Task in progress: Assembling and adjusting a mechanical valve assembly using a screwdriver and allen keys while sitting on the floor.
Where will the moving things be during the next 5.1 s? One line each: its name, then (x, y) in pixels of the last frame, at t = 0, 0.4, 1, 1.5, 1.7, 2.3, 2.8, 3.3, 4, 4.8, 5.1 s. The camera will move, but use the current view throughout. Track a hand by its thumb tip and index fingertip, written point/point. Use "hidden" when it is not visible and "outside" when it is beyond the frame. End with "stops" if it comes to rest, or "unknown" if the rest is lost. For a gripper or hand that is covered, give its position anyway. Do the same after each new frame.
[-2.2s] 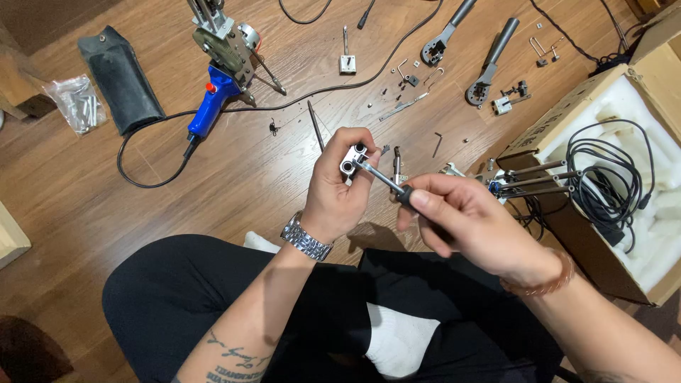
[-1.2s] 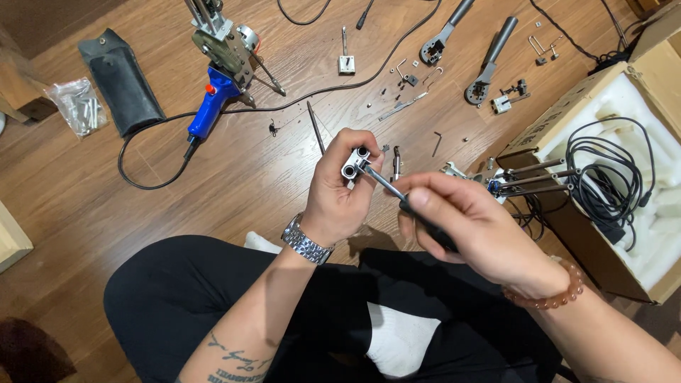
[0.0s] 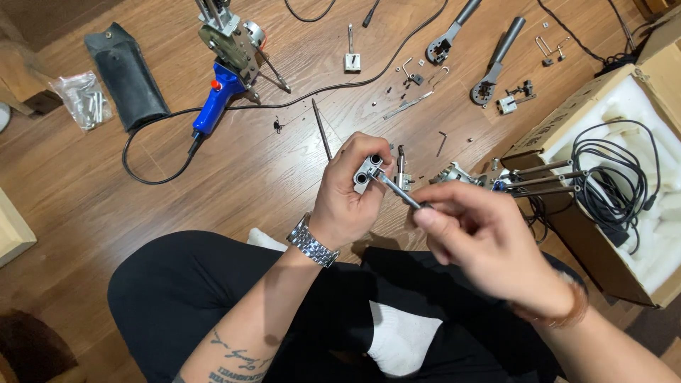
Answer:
black-handled flathead screwdriver: (422, 210) (423, 205) (418, 206) (426, 218) (427, 209) (425, 210) (425, 209) (428, 210) (429, 222) (424, 222) (427, 216)
right hand: (419, 220)/(411, 208) (407, 223)/(418, 182) (413, 214)/(399, 190) (430, 203)/(416, 228) (418, 223)/(412, 197) (414, 223)/(419, 197) (413, 221)/(414, 195) (413, 222)/(415, 194) (432, 210)/(407, 211) (428, 210)/(407, 222) (413, 230)/(421, 206)

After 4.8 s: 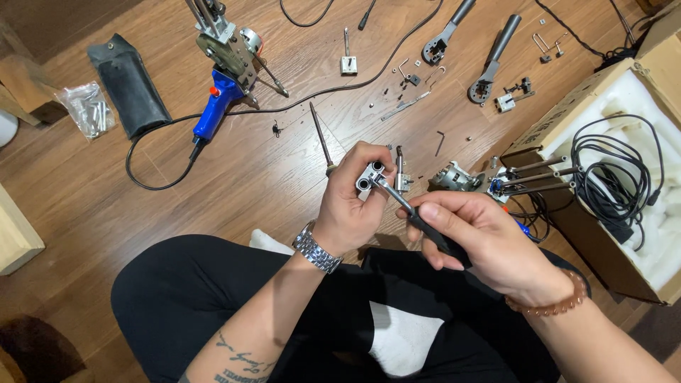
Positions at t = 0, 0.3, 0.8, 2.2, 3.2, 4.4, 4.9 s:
black-handled flathead screwdriver: (420, 221) (422, 215) (417, 214) (420, 219) (408, 201) (432, 220) (435, 208)
right hand: (424, 209)/(404, 221) (409, 229)/(416, 205) (420, 221)/(408, 207) (413, 232)/(408, 213) (423, 234)/(414, 194) (427, 238)/(417, 214) (425, 222)/(428, 194)

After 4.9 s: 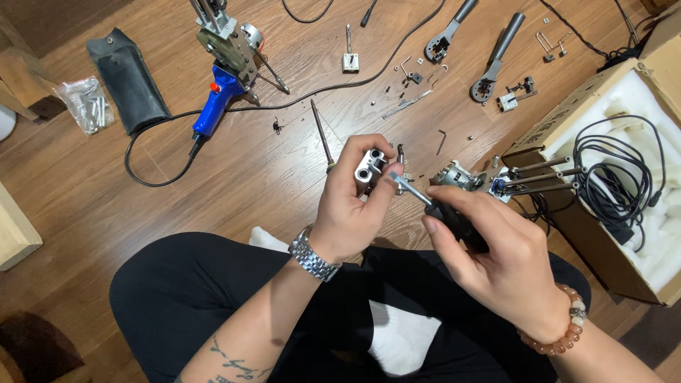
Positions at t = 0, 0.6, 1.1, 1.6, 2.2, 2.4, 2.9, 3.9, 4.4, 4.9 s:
metal twin-bore block with long blade: (369, 168) (373, 169) (376, 170) (376, 172) (379, 179) (378, 180) (377, 181) (369, 167) (373, 171) (371, 174)
black-handled flathead screwdriver: (439, 210) (423, 187) (428, 193) (431, 198) (428, 203) (439, 214) (437, 214) (426, 187) (406, 171) (407, 179)
left hand: (399, 170)/(391, 156) (396, 174)/(401, 155) (401, 176)/(401, 158) (394, 174)/(398, 156) (392, 183)/(397, 169) (390, 183)/(394, 170) (389, 184)/(393, 168) (393, 168)/(396, 160) (400, 173)/(405, 167) (396, 177)/(398, 167)
right hand: (429, 224)/(432, 195) (443, 212)/(437, 183) (446, 215)/(441, 185) (443, 223)/(439, 191) (441, 233)/(434, 197) (435, 234)/(430, 202) (442, 224)/(419, 202) (445, 221)/(432, 182) (434, 211)/(419, 172) (435, 217)/(416, 180)

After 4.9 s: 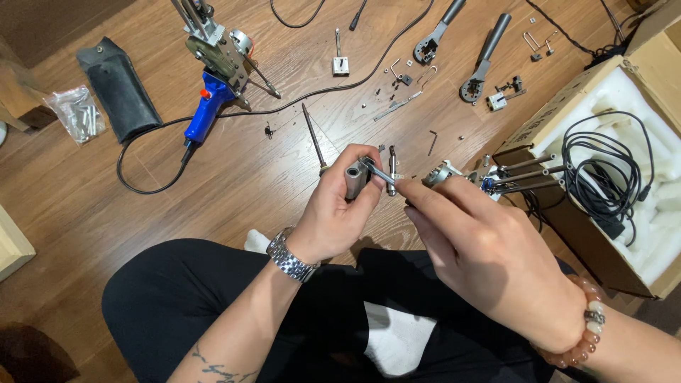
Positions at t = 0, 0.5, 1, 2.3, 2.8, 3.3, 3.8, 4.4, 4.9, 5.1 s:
metal twin-bore block with long blade: (358, 177) (350, 171) (364, 183) (370, 187) (361, 180) (356, 180) (353, 176) (316, 155) (315, 155) (306, 154)
black-handled flathead screwdriver: (390, 181) (412, 190) (449, 162) (436, 194) (423, 196) (423, 197) (421, 191) (393, 193) (388, 196) (396, 201)
left hand: (382, 179)/(384, 169) (371, 173)/(371, 162) (385, 181)/(397, 174) (393, 191)/(399, 174) (387, 182)/(389, 170) (378, 181)/(378, 167) (371, 178)/(371, 163) (299, 121)/(314, 129) (296, 122)/(316, 130) (278, 120)/(300, 123)
right hand: (419, 218)/(399, 181) (401, 201)/(390, 177) (442, 175)/(433, 147) (435, 211)/(418, 171) (429, 213)/(414, 170) (420, 214)/(406, 180) (412, 201)/(397, 180) (357, 204)/(366, 189) (353, 196)/(351, 183) (357, 199)/(359, 194)

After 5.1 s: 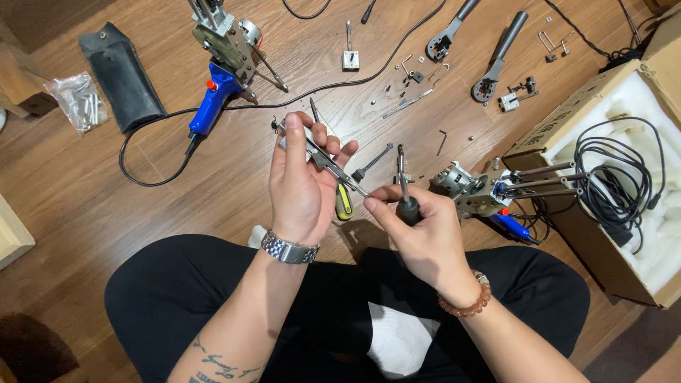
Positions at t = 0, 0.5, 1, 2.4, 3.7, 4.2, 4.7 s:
metal twin-bore block with long blade: (316, 154) (315, 154) (327, 150) (347, 145) (344, 150) (346, 156) (352, 139)
black-handled flathead screwdriver: (408, 205) (407, 205) (431, 196) (377, 202) (379, 215) stops
left hand: (288, 119)/(310, 122) (288, 120)/(309, 124) (300, 123)/(320, 117) (347, 138)/(346, 129) (353, 147)/(344, 137) (358, 154)/(348, 145) (359, 151)/(351, 138)
right hand: (366, 203)/(369, 197) (369, 201)/(369, 196) (392, 197)/(394, 190) (377, 214)/(382, 201) (398, 186)/(405, 171) (406, 179)/(404, 165) (397, 184)/(399, 169)

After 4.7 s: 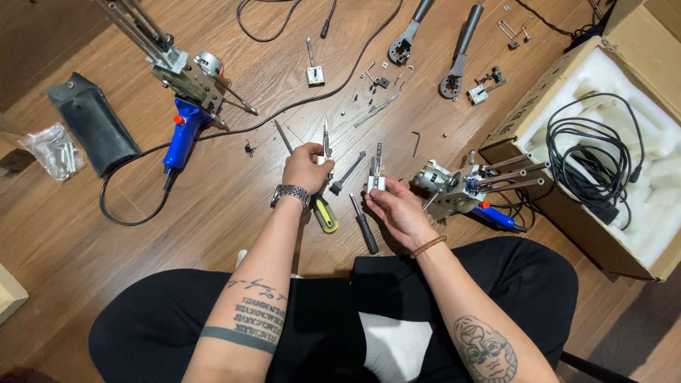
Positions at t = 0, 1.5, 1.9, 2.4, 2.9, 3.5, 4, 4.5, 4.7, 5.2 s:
metal twin-bore block with long blade: (326, 152) hidden (322, 119) stops
metal slider block with short shaft: (376, 178) (339, 145) (340, 135) (342, 139) (341, 146) (346, 146) (351, 151) (356, 158) (357, 158) (361, 155)
thin flat metal blade: (377, 112) (377, 112) (391, 110) (390, 126) (388, 184) (377, 154) (369, 137) (363, 134) (362, 132) (374, 130)
left hand: (333, 164)/(324, 152) (336, 139)/(334, 135) (330, 124)/(337, 125) (335, 129)/(343, 129) (336, 133)/(345, 135) (341, 135)/(348, 136) (354, 140)/(358, 142) (361, 147)/(360, 144) (361, 149)/(358, 144) (367, 147)/(365, 144)
right hand: (371, 193)/(373, 177) (375, 130)/(374, 110) (372, 129)/(381, 126) (379, 134)/(374, 128) (380, 191)/(386, 185) (377, 164)/(370, 153) (370, 139)/(367, 133) (365, 137)/(366, 123) (364, 139)/(368, 119) (376, 138)/(376, 124)

